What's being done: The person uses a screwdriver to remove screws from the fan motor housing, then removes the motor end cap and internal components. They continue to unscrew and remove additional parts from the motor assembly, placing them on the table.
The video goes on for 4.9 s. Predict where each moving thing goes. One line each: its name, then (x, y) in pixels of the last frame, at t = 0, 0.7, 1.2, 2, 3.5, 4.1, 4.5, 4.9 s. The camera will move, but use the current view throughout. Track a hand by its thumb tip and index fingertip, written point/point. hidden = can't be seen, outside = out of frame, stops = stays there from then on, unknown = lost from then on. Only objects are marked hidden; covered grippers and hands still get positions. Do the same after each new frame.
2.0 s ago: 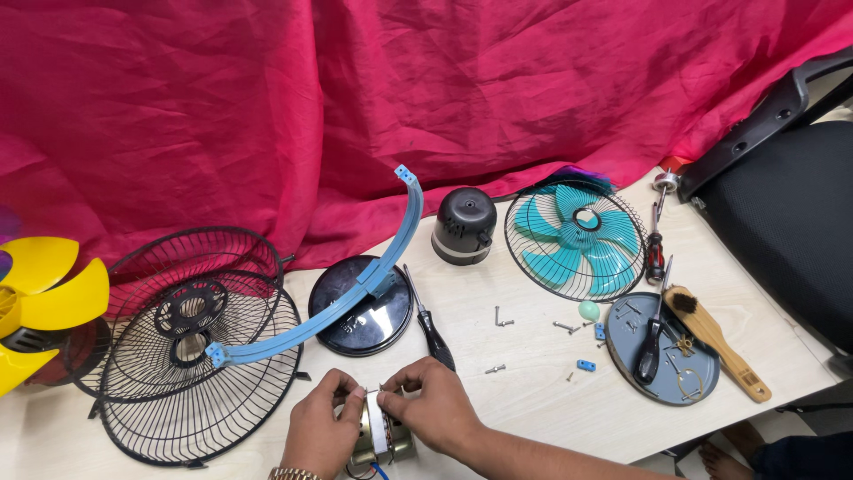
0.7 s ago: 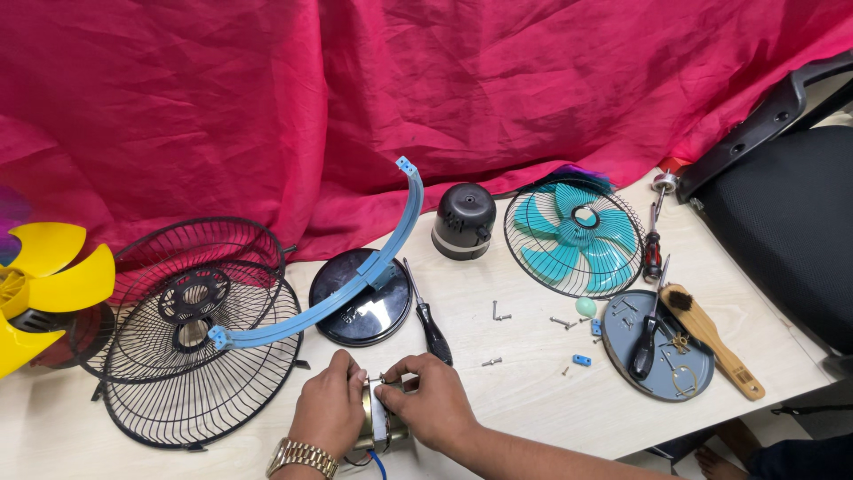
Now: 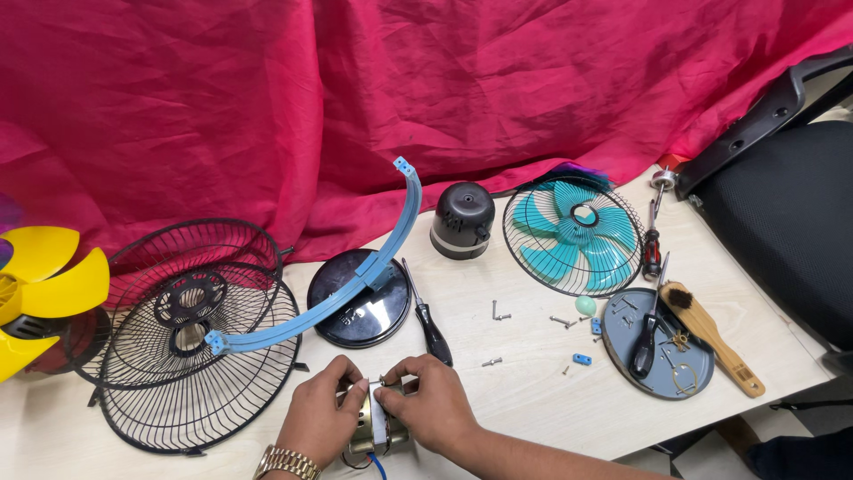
metal fan motor: (377, 424) (375, 420) (375, 421) (376, 419) (384, 427) (386, 423) (391, 419) (398, 413)
long silver motor bolt: (375, 383) (374, 383) (371, 383) (373, 383) (407, 388) (415, 383) (415, 367) (414, 353)
left hand: (364, 383)/(354, 385) (364, 382)/(352, 381) (355, 389)/(347, 386) (361, 387)/(351, 389) (364, 394)/(356, 392) (359, 392)/(351, 392) (359, 390)/(352, 384) (370, 360)/(362, 358)
right hand: (377, 395)/(391, 390) (386, 385)/(389, 382) (383, 386)/(387, 384) (384, 385)/(389, 387) (420, 389)/(424, 386) (427, 389)/(422, 376) (443, 386)/(440, 383) (423, 358)/(422, 357)

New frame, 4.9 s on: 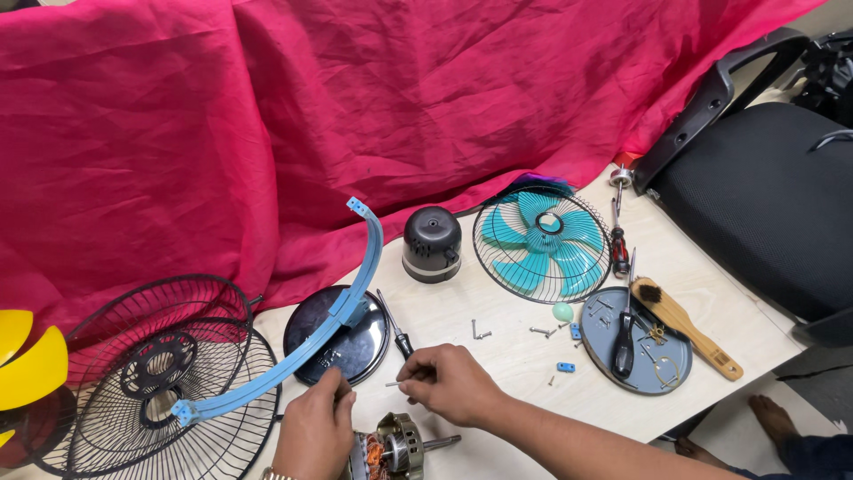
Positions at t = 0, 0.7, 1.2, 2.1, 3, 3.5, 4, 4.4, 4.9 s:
long silver motor bolt: (395, 384) (375, 370) (386, 356) (384, 365) (379, 363) (381, 367) (381, 365) (382, 364) (389, 360)
left hand: (352, 397)/(344, 395) (367, 366)/(369, 368) (371, 355)/(375, 359) (372, 361)/(374, 364) (368, 362)/(373, 364) (369, 360)/(372, 362) (369, 364)/(373, 365) (370, 361)/(373, 365) (375, 359)/(380, 355)
right hand: (403, 388)/(404, 387) (383, 368)/(386, 378) (390, 327)/(399, 366) (383, 340)/(403, 384) (385, 353)/(409, 400) (391, 360)/(404, 397) (385, 353)/(406, 398) (387, 352)/(398, 376) (393, 343)/(397, 373)

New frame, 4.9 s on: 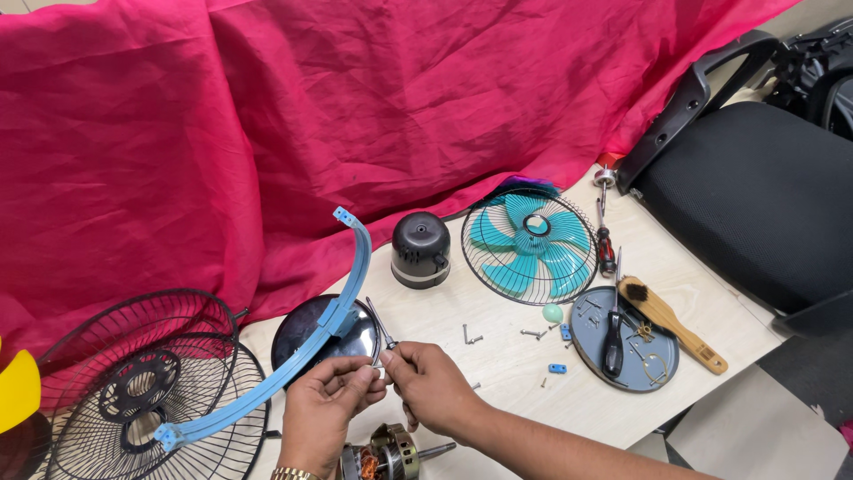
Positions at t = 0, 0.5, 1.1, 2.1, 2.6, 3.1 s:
long silver motor bolt: (380, 371) (382, 376) (378, 377) (387, 379) (421, 364) (469, 350)
left hand: (365, 370)/(371, 365) (369, 374)/(374, 376) (368, 370)/(372, 371) (378, 377)/(380, 378) (372, 389)/(366, 369) outside/(355, 418)
right hand: (383, 354)/(388, 384) (384, 360)/(399, 394) (385, 364)/(392, 384) (386, 359)/(396, 385) (424, 359)/(431, 378) (473, 349)/(481, 340)

